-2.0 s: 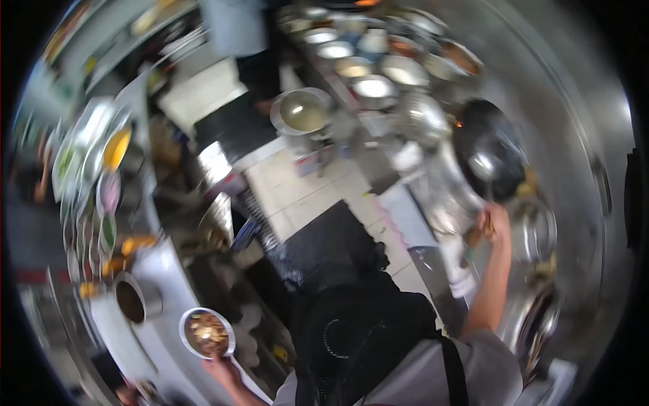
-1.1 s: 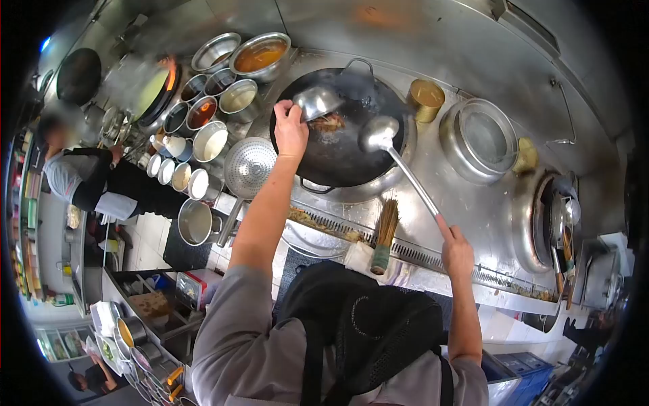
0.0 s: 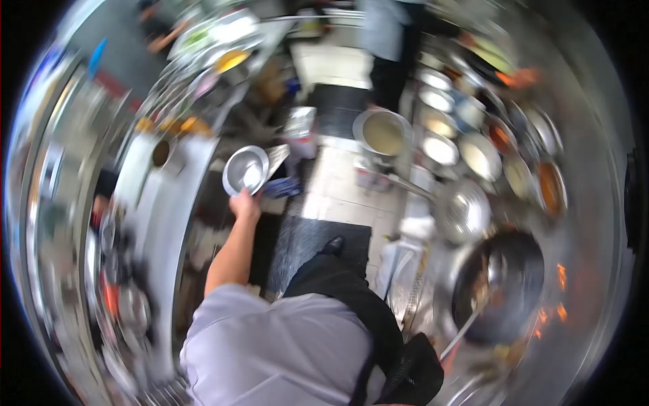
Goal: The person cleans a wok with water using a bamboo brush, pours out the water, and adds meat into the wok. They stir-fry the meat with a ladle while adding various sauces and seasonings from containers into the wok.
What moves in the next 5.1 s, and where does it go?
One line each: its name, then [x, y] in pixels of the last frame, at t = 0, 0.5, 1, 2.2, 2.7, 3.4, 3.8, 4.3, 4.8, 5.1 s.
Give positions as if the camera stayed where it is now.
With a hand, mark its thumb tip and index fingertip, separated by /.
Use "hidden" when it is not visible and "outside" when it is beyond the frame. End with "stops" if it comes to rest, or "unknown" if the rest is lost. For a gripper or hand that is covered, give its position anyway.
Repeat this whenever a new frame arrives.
small steel bowl: [246, 171] [159, 196] stops
long steel ladle with wooden handle: [465, 327] [480, 312] [464, 356] [511, 271] [520, 148] [538, 161] [509, 312] [481, 354] [481, 338] [484, 314]
left hand: [246, 186]/[243, 182] [196, 193]/[204, 191] [425, 253]/[430, 248] [465, 226]/[480, 218] [440, 136]/[445, 128] [457, 151]/[464, 147] [456, 223]/[464, 220] [463, 294]/[477, 293] [457, 290]/[467, 290] [454, 289]/[468, 289]
right hand: [439, 349]/[459, 336] [450, 362]/[465, 345] [429, 392]/[450, 382] [472, 296]/[487, 296] [510, 154]/[518, 162] [531, 175]/[534, 174] [473, 337]/[493, 334] [446, 405]/[464, 387] [445, 348]/[460, 350] [455, 324]/[466, 325]

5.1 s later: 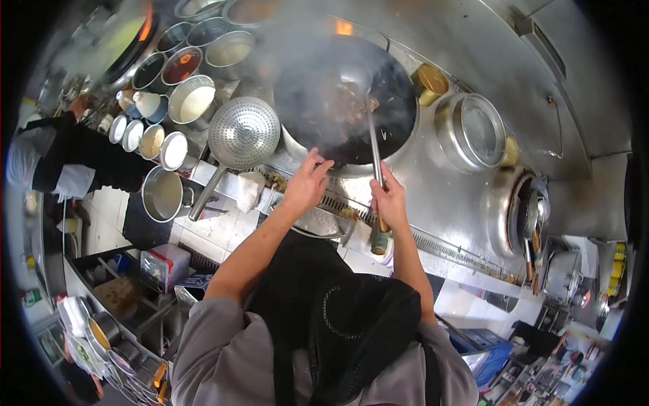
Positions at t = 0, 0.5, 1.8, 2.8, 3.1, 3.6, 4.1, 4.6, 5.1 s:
long steel ladle with wooden handle: [372, 137] [404, 157] [173, 235] [353, 174] [418, 176] [217, 79] [146, 82] [145, 70] [150, 75]
squeeze bottle with pale top: [149, 105] [149, 105] [149, 105] [149, 105] [149, 105] [149, 105] [151, 105] [130, 113] [128, 151]
left hand: [325, 176]/[331, 160] [323, 176]/[328, 162] [188, 330]/[180, 323] [289, 221]/[290, 206] [229, 219]/[227, 206] [157, 115]/[124, 120] [162, 105]/[135, 108] [138, 106]/[112, 113] [136, 149]/[113, 148]
right hand: [371, 181]/[379, 162] [426, 212]/[422, 191] [179, 243]/[181, 236] [363, 205]/[363, 184] [432, 231]/[435, 209] [232, 128]/[239, 102] [151, 97]/[160, 82] [149, 87]/[161, 73] [155, 91]/[163, 77]

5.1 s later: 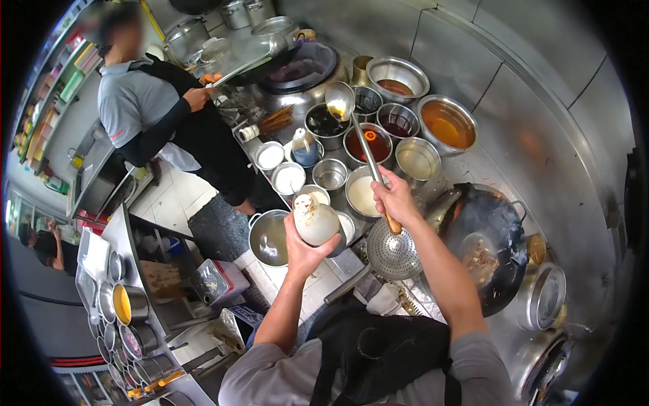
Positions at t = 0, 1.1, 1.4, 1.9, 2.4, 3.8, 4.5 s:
long steel ladle with wooden handle: [368, 155] [496, 335] [503, 326] [460, 207] [376, 133] [484, 220] [489, 323]
squeeze bottle with pale top: [314, 220] [466, 274] [448, 271] [331, 160] [332, 166] stops
dark sauce squeeze bottle: [304, 147] [304, 147] [304, 147] [304, 147] [304, 147] [298, 138] [420, 247]
left hand: [337, 234]/[300, 206] [482, 296]/[472, 265] [464, 291]/[464, 251] [347, 168]/[321, 146] [307, 157]/[284, 142] [309, 136]/[286, 124] [440, 254]/[433, 223]
right hand: [372, 182]/[377, 166] [481, 372]/[495, 357] [485, 369]/[497, 355] [458, 249]/[464, 230] [377, 151]/[386, 140] [483, 268]/[489, 250] [470, 363]/[481, 349]

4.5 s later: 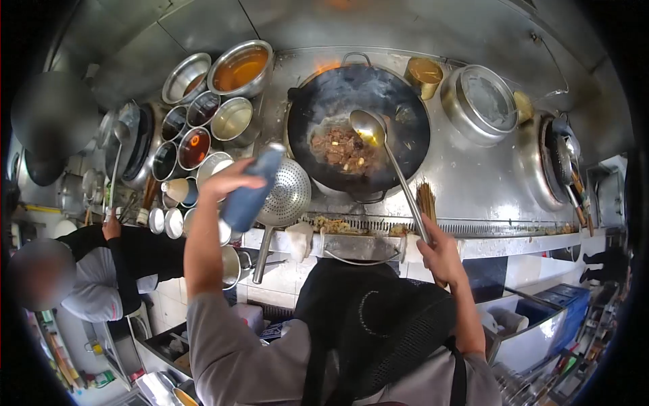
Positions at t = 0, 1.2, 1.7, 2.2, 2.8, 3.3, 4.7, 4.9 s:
long steel ladle with wooden handle: [403, 185] [412, 189] [373, 181] [395, 164] [365, 155] [385, 178] [409, 169] [414, 146]
dark sauce squeeze bottle: [250, 190] [311, 174] [180, 237] [143, 213] [155, 188] [163, 197] stops
left hand: [262, 181]/[257, 158] [325, 168]/[315, 146] [184, 238]/[164, 218] [156, 205]/[132, 209] [166, 178]/[145, 186] [151, 212]/[135, 219] [375, 202]/[370, 199] [374, 202]/[370, 199]
right hand: [420, 241]/[424, 217] [426, 241]/[426, 215] [394, 228]/[399, 207] [406, 220]/[410, 195] [376, 215]/[387, 189] [427, 232]/[412, 205] [421, 211]/[421, 189] [424, 180]/[427, 157]

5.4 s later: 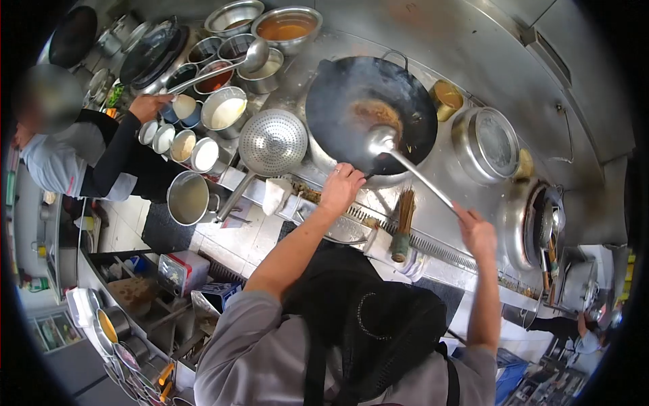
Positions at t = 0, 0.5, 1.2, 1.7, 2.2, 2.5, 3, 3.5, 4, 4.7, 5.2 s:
long steel ladle with wooden handle: [421, 178] [434, 172] [428, 186] [420, 146] [416, 172] [439, 168] [355, 128] [139, 266] [120, 259] [110, 225] [102, 211]
small metal seasoning spoon: [169, 148] [169, 148] [169, 148] [169, 148] [169, 148] [169, 148] [169, 148] [169, 148] [166, 143] [162, 136] [173, 138]
left hand: [364, 179]/[361, 174] [361, 179]/[361, 174] [352, 186]/[360, 170] [348, 190]/[358, 170] [344, 193]/[357, 170] [345, 193]/[356, 171] [343, 104]/[340, 93] [115, 276]/[131, 280] [100, 272]/[112, 274] [89, 236]/[101, 240] [83, 218]/[95, 222]
right hand: [466, 220]/[457, 202] [456, 219]/[457, 197] [422, 235]/[433, 216] [419, 187]/[426, 170] [448, 218]/[444, 199] [449, 221]/[452, 200] [355, 117]/[332, 102] [195, 152]/[201, 140] [158, 127]/[162, 126] [161, 133]/[165, 135] [174, 128]/[177, 131]

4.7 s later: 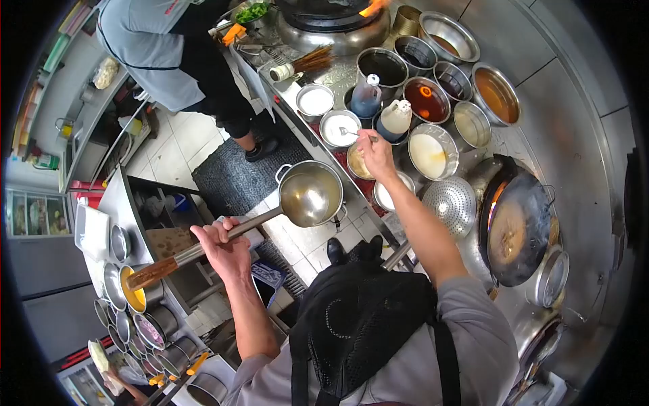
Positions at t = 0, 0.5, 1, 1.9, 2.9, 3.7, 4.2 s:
long steel ladle with wooden handle: [243, 227] [239, 204] [239, 178] [234, 199] [266, 198] [294, 211] [249, 238]
small metal seasoning spoon: [355, 133] [365, 142] [373, 140] [379, 161] [431, 204] [433, 203] [451, 204]
left hand: [189, 228]/[216, 243] [189, 199]/[215, 216] [195, 171]/[218, 183] [187, 193]/[213, 205] [210, 187]/[236, 204] [240, 194]/[266, 209] [197, 231]/[225, 242]
right hand: [362, 132]/[359, 133] [380, 137]/[372, 137] [394, 136]/[383, 135] [393, 154]/[387, 155] [452, 204]/[442, 201] [456, 203]/[445, 201] [452, 198]/[443, 194]

